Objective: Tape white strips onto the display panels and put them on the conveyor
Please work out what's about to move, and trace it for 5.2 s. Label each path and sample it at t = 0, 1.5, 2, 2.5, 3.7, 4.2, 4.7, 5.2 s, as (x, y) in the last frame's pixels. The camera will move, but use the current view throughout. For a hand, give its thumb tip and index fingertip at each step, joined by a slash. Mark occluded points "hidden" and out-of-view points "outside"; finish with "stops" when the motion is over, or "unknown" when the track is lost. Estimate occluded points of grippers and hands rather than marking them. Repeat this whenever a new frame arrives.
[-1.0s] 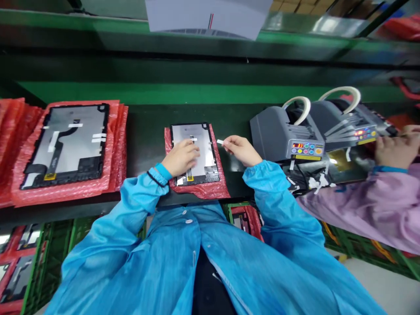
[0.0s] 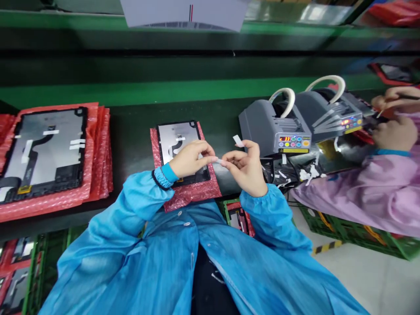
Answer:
display panel on pink bubble wrap: (183, 153) (183, 153) (183, 153) (183, 153) (183, 153) (184, 156) (180, 156) (180, 164)
white tape strip: (238, 141) (210, 135) (202, 144) (200, 146) (200, 147) (200, 150) (201, 152) (195, 160)
white tape strip: (219, 161) (200, 152) (201, 152) (201, 152) (201, 152) (200, 154) (200, 157) (196, 165)
left hand: (217, 157)/(212, 159) (198, 151)/(194, 154) (199, 142)/(197, 145) (196, 144)/(193, 149) (193, 149)/(193, 149) (154, 149)/(156, 154) (150, 140)/(145, 142) (130, 125)/(139, 134)
right hand: (219, 162)/(236, 147) (205, 151)/(210, 139) (203, 142)/(205, 148) (202, 145)/(203, 147) (207, 156)/(200, 152) (204, 142)/(205, 146) (197, 140)/(199, 140) (192, 143)/(194, 139)

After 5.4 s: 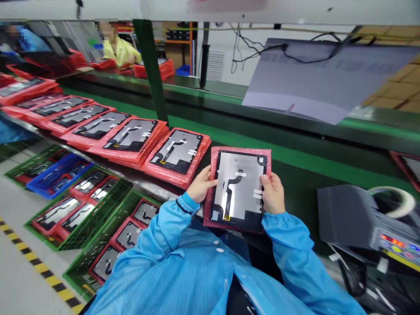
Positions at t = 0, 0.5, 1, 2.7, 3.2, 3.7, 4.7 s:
display panel on pink bubble wrap: (240, 190) (181, 151) (178, 154) (192, 108) stops
stack of panels in red bubble wrap: (177, 156) (177, 156) (178, 161) (191, 114) stops
display panel on pink bubble wrap: hidden hidden hidden hidden hidden (323, 139) (254, 196)
left hand: (220, 174)/(218, 160) (167, 130)/(167, 130) (157, 175)/(159, 175) (231, 151)/(232, 146) (232, 151)/(233, 148) (236, 152)/(235, 147) (232, 177)/(235, 166)
right hand: (260, 174)/(260, 172) (191, 141)/(198, 143) (193, 126)/(195, 136) unknown

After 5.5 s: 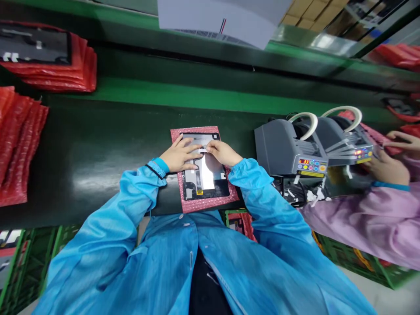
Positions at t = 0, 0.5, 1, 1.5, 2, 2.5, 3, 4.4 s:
white tape strip: hidden hidden hidden (272, 180) (310, 182) (318, 180) (252, 152) (228, 144)
white tape strip: hidden hidden hidden hidden hidden (298, 177) (238, 168) (219, 159)
left hand: (196, 169)/(202, 156) (196, 169)/(202, 156) (196, 169)/(202, 157) (201, 170)/(204, 157) (218, 195)/(230, 183) (225, 188)/(230, 183) (238, 166)/(229, 163) (216, 157)/(211, 158)
right hand: (206, 148)/(207, 153) (206, 148)/(206, 151) (199, 150)/(205, 153) (283, 180)/(268, 184) (313, 188)/(303, 190) (311, 180)/(313, 187) (241, 167)/(253, 159) (225, 159)/(231, 149)

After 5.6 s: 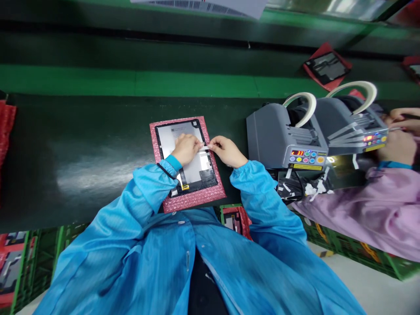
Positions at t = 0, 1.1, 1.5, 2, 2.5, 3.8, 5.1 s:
display panel on pink bubble wrap: (186, 158) (186, 158) (176, 157) (63, 154) (64, 150) stops
display panel on pink bubble wrap: (327, 67) (327, 67) (327, 67) (327, 67) (327, 67) (263, 59) (183, 161)
white tape strip: hidden hidden (171, 141) (50, 135) (56, 134) stops
white tape strip: (204, 148) (207, 151) (192, 149) (84, 147) hidden hidden (82, 146)
white tape strip: (205, 154) (205, 154) (193, 155) (84, 152) hidden hidden (81, 151)
white tape strip: hidden hidden hidden hidden (291, 176) hidden (227, 165)
left hand: (201, 144)/(199, 149) (186, 143)/(182, 139) (142, 145)/(142, 148) (24, 141)/(10, 141) unknown
right hand: (207, 146)/(209, 149) (214, 157)/(206, 151) (194, 149)/(195, 153) (103, 151)/(101, 154) (295, 172)/(285, 179) (242, 63)/(246, 51) (211, 167)/(228, 163)

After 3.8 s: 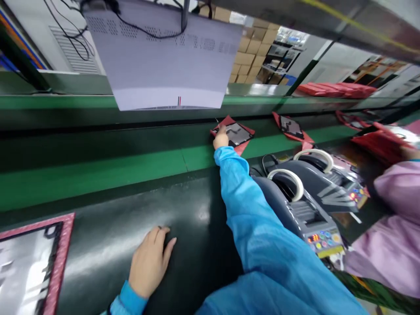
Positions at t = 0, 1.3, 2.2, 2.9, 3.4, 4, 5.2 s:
display panel on pink bubble wrap: (235, 134) (191, 280) (189, 290) (185, 273) stops
white tape strip: hidden (251, 277) hidden (223, 273) (175, 238) stops
left hand: (172, 237)/(170, 232) (148, 247)/(151, 241) (143, 245)/(146, 230) (173, 264)/(178, 245) (179, 275)/(181, 241) (175, 266)/(177, 233) (234, 298)/(228, 263)
right hand: (219, 137)/(220, 128) (227, 271)/(245, 256) outside/(242, 282) (220, 269)/(223, 254) (178, 229)/(181, 232) (189, 221)/(205, 224) (338, 265)/(346, 266)

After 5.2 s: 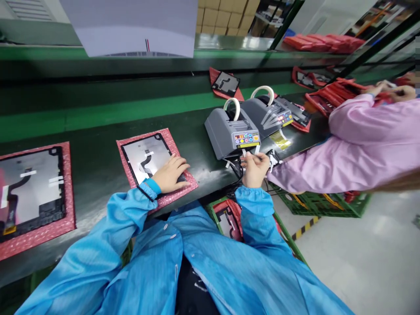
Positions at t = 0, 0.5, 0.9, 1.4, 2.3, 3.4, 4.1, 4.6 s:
display panel on pink bubble wrap: (155, 163) (155, 163) (155, 163) (155, 163) (155, 163) (155, 163) (145, 171) (20, 200)
white tape strip: (149, 152) (149, 152) (149, 152) hidden hidden hidden (140, 155) (19, 180)
white tape strip: (257, 150) (192, 149) (181, 143) (176, 145) (171, 156) (172, 157) (164, 157) hidden
white tape strip: (244, 152) (185, 164) (173, 159) (171, 160) (172, 161) (172, 161) (163, 161) hidden
left hand: (189, 181)/(188, 168) (188, 161)/(182, 164) (172, 160)/(169, 164) (168, 159)/(168, 163) (167, 152)/(167, 154) (169, 156)/(165, 159) (122, 170)/(124, 176) outside
right hand: (249, 151)/(258, 156) (186, 165)/(198, 153) (176, 158)/(187, 147) (176, 158)/(180, 148) (171, 152)/(177, 157) (173, 155)/(176, 156) (158, 149)/(163, 149) (56, 175)/(55, 171)

